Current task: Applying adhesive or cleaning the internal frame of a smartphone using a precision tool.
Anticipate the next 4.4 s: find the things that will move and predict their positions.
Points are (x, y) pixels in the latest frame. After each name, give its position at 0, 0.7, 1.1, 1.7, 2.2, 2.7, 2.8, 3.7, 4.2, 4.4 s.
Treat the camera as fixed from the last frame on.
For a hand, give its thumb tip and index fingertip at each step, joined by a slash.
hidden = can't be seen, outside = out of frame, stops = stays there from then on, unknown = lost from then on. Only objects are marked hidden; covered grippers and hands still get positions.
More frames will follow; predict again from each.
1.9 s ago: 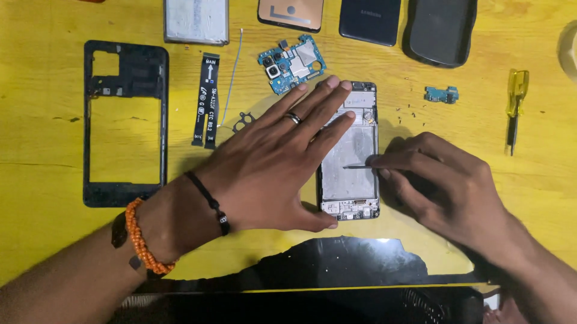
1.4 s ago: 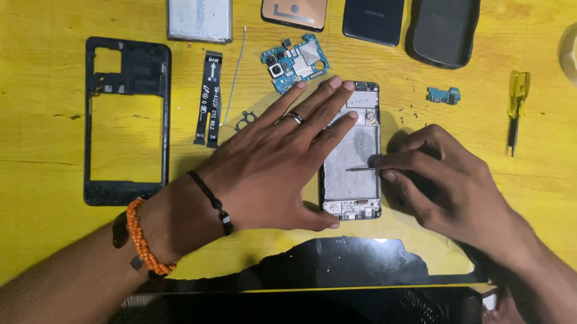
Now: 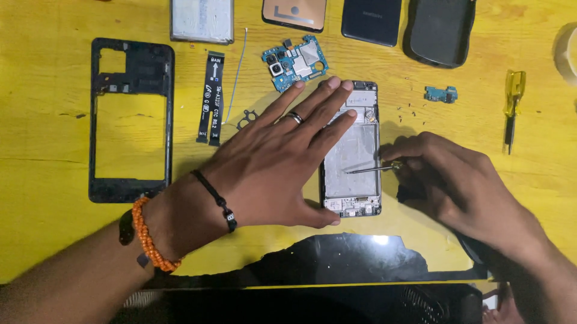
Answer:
small screwdriver with translucent yellow handle: (389, 167) (398, 171) (403, 173) (421, 163) (430, 142) (414, 153) (407, 156) (411, 164) (399, 171) (400, 172)
left hand: (342, 227)/(356, 109) (341, 228)/(355, 110) (340, 235)/(364, 108) (306, 116)/(328, 139) unknown
right hand: (420, 180)/(390, 163) (427, 183)/(411, 195) (416, 177)/(406, 178) (443, 166)/(424, 177) (441, 151)/(433, 148) (424, 168)/(409, 154) (418, 167)/(403, 155) (404, 176)/(398, 165) (395, 184)/(386, 171) (394, 186)/(384, 173)

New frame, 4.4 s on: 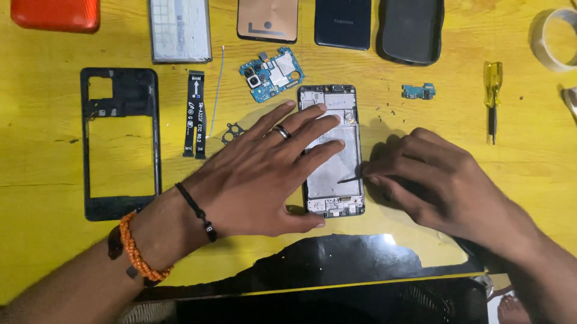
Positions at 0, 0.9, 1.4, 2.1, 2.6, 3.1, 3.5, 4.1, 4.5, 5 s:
small screwdriver with translucent yellow handle: (379, 174) (383, 168) (377, 179) (376, 175) (376, 179) (378, 174) (376, 179) (377, 182) (378, 187) (378, 181)
right hand: (373, 188)/(364, 176) (380, 180)/(372, 176) (373, 185)/(363, 181) (371, 184)/(362, 179) (372, 182)/(362, 181) (373, 181)/(363, 179) (372, 185)/(362, 182) (374, 187)/(361, 183) (379, 193)/(368, 186) (393, 193)/(368, 178)

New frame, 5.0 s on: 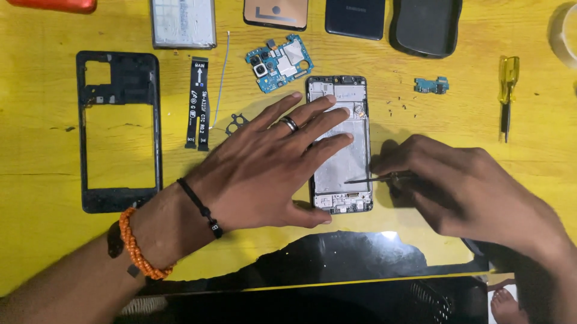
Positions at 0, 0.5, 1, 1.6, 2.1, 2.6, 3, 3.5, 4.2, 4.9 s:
small screwdriver with translucent yellow handle: (387, 178) (389, 179) (388, 182) (389, 182) (392, 187) (406, 187) (394, 179) (388, 184) (386, 190) (384, 185)
right hand: (402, 191)/(377, 175) (398, 199)/(377, 181) (406, 192)/(380, 184) (404, 185)/(383, 177) (406, 189)/(395, 190) (409, 187)/(400, 190) (386, 195)/(384, 184) (379, 201)/(377, 188) (378, 214)/(373, 183) (393, 193)/(378, 183)

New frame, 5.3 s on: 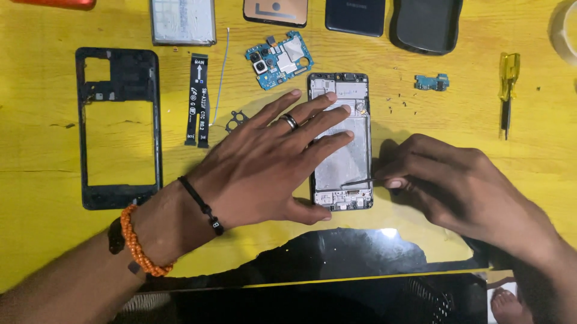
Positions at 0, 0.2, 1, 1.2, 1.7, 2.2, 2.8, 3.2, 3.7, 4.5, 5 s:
right hand: (390, 193)/(381, 184) (396, 189)/(386, 182) (419, 188)/(381, 182) (408, 184)/(387, 185) (403, 179)/(385, 168) (417, 190)/(389, 186) (397, 184)/(388, 177) (418, 192)/(391, 189) (406, 184)/(387, 182) (394, 176)/(388, 179) (406, 188)/(384, 184)

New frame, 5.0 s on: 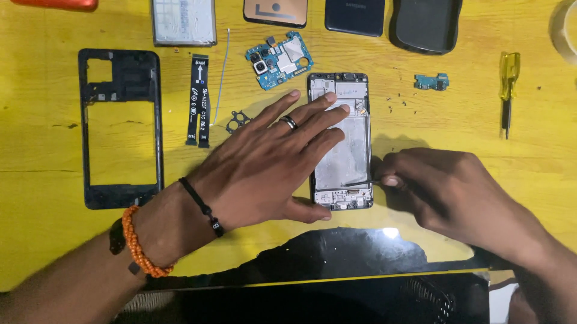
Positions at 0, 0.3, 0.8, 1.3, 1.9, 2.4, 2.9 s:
small screwdriver with translucent yellow handle: (386, 180) (387, 178) (387, 181) (388, 180) (387, 178) (388, 177) (401, 174)
right hand: (406, 187)/(385, 183) (398, 188)/(385, 179) (399, 182)/(386, 182) (390, 197)/(382, 176) (391, 189)/(383, 178) (391, 181)/(382, 181) (403, 169)/(394, 180)

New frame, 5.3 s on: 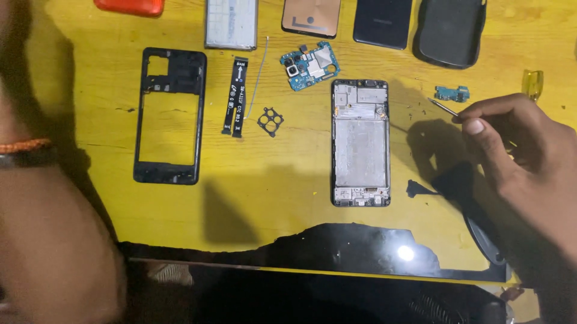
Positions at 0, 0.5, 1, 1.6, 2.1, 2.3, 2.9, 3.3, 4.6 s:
small screwdriver with translucent yellow handle: (467, 121) (454, 131) (463, 126) (435, 114) (407, 146) (402, 144) (384, 140) stops
right hand: (470, 120)/(466, 119) (453, 132)/(450, 134) (467, 131)/(458, 126) (441, 133)/(438, 110) (409, 161)/(411, 147) (399, 158)/(401, 141) (384, 148)/(380, 141) (376, 145)/(376, 137) (375, 144)/(376, 143)

